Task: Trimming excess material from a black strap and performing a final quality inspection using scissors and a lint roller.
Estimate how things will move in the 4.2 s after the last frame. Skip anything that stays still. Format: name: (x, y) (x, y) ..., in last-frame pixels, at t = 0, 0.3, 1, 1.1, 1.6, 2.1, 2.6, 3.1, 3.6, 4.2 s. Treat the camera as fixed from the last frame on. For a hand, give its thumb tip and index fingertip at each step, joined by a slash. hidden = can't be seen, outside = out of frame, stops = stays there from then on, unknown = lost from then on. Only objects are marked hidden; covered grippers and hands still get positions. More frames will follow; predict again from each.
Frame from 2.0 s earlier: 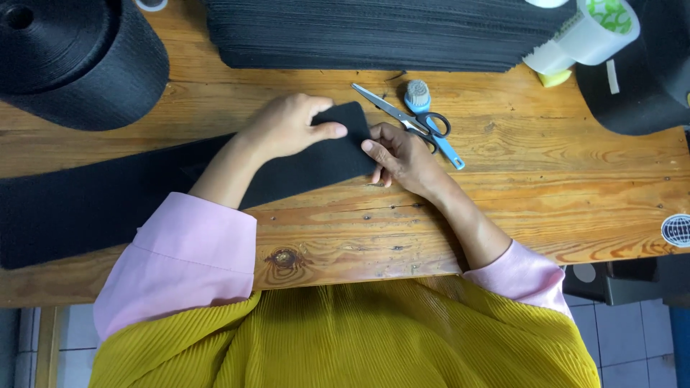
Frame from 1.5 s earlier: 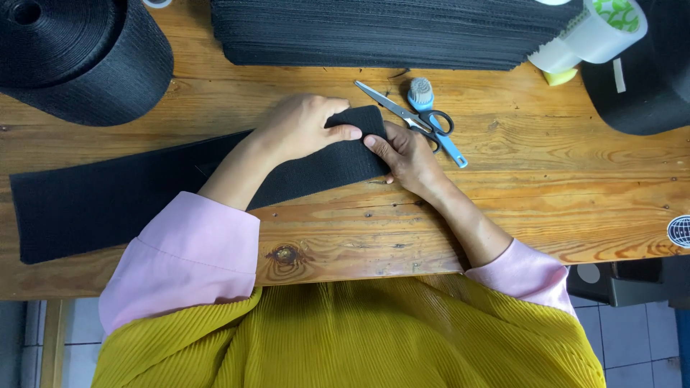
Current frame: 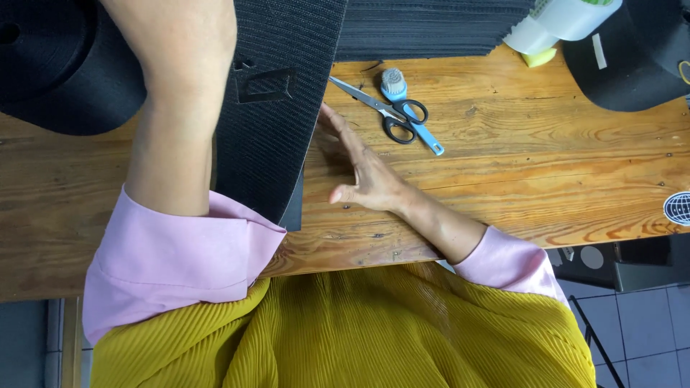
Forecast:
black strap with logo: hidden hidden (202, 58) (200, 69) (200, 92) (201, 85) (240, 105) (263, 116) (274, 129) (265, 161)
right hand: (329, 208)/(323, 108) (309, 190)/(338, 111) (341, 137)/(344, 129) (345, 139)/(345, 125) (346, 148)/(349, 134) (363, 136)/(361, 112) (354, 147)/(349, 119) (315, 127)/(334, 126) (327, 123)/(342, 127) (324, 157)/(311, 140)

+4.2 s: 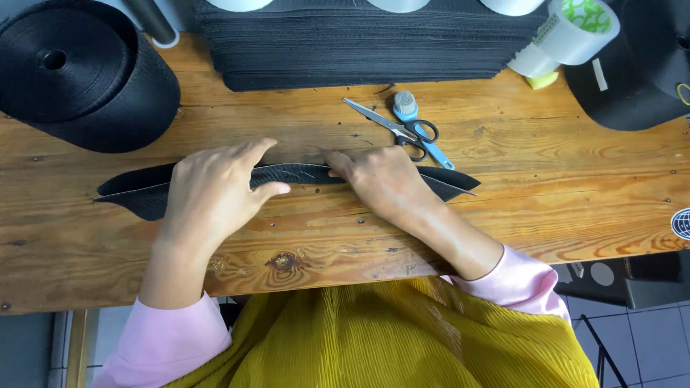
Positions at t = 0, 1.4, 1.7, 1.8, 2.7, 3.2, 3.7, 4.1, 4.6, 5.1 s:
black strap with logo: (287, 174) (285, 174) (298, 160) (300, 157) (366, 143) stops
black-handled scissors: (397, 129) (398, 121) (395, 108) stops
blue-handled brush: (419, 130) (420, 105) (432, 99) (429, 93) stops
left hand: (282, 189)/(266, 144) (251, 182)/(252, 167) (269, 168)/(270, 152) (272, 165)/(273, 146) (222, 151)/(214, 142) (224, 146)/(214, 145) (228, 152)/(215, 144) stops
right hand: (341, 171)/(330, 155) (421, 161)/(414, 145) (433, 147)/(430, 137) (438, 155)/(437, 147) (486, 134)/(485, 130) (484, 133)/(486, 117) (486, 132)/(490, 117) stops

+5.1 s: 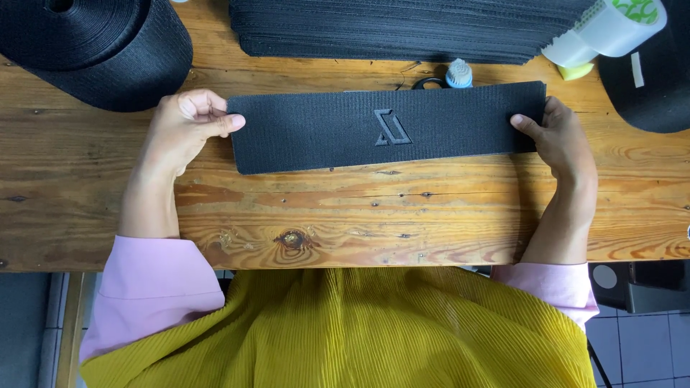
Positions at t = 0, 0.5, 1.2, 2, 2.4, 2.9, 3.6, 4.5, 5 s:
left hand: (242, 123)/(228, 118) (242, 121)/(230, 122) (245, 108)/(231, 93) (245, 136)/(252, 101) (245, 133)/(226, 79) (246, 137)/(238, 85) (247, 137)/(241, 86) (245, 134)/(234, 90) (248, 136)/(237, 92)

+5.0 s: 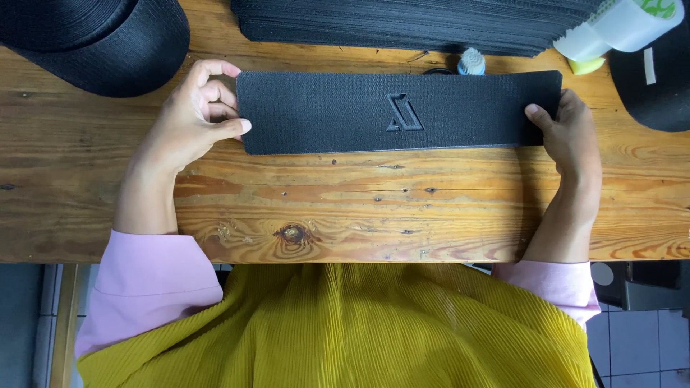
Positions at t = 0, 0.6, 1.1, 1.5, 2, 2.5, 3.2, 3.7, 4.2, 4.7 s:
left hand: (248, 127)/(237, 80) (249, 129)/(240, 80) (246, 123)/(239, 76) (242, 110)/(242, 75) (245, 110)/(243, 99) (246, 111)/(244, 101) (246, 115)/(242, 100) (246, 112)/(242, 102) (245, 113)/(241, 105) (247, 114)/(240, 108)
right hand: (530, 108)/(537, 98) (531, 106)/(538, 98) (528, 108)/(537, 101) (530, 108)/(541, 104) (531, 109)/(539, 101) (528, 111)/(535, 98) (528, 111)/(537, 101) (528, 110)/(536, 101) (530, 111)/(539, 103) (533, 108)/(545, 111)

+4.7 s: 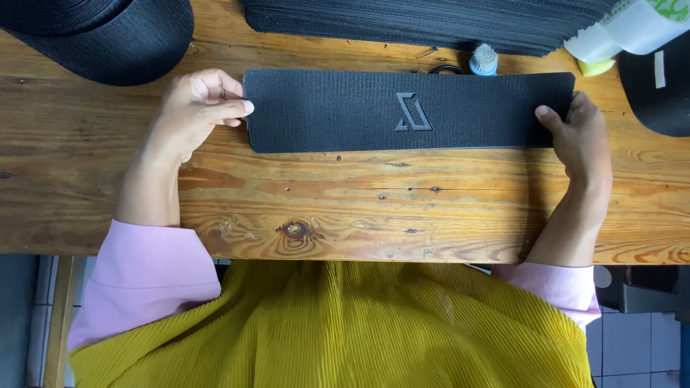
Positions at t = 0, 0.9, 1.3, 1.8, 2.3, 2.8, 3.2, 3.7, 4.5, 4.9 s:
left hand: (251, 107)/(243, 101) (251, 102)/(258, 98) (254, 124)/(264, 90) (254, 127)/(263, 92) (258, 120)/(265, 92) stops

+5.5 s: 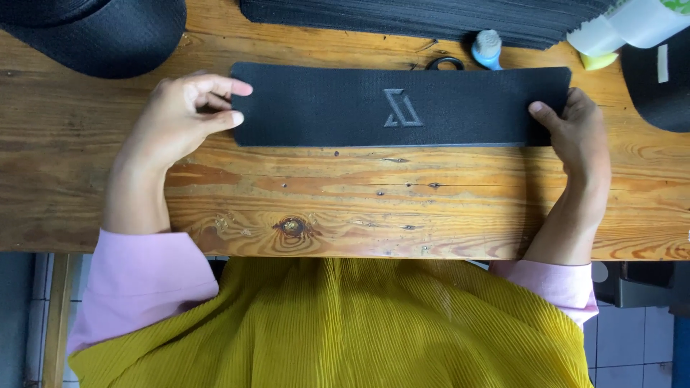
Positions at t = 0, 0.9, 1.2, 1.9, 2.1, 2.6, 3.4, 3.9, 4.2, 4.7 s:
black strap with logo: (401, 108) (277, 152) (272, 126) (279, 125) (279, 130) (282, 140) (278, 142) (282, 143) (275, 136) (229, 139)
left hand: (241, 120)/(250, 94) (90, 167)/(88, 146) (81, 144)/(61, 119) (80, 140)/(63, 141) (75, 145)/(55, 129) (88, 153)/(48, 104) (93, 154)/(60, 111) (356, 116)/(364, 78) (414, 105)/(411, 95) (394, 104)/(378, 108)
right hand: (533, 104)/(540, 94) (428, 144)/(428, 122) (438, 132)/(451, 120) (442, 134)/(456, 119) (440, 135)/(457, 109) (430, 143)/(446, 94) (427, 148)/(445, 85) (425, 147)/(450, 83) (420, 147)/(451, 83) (383, 148)/(411, 83)

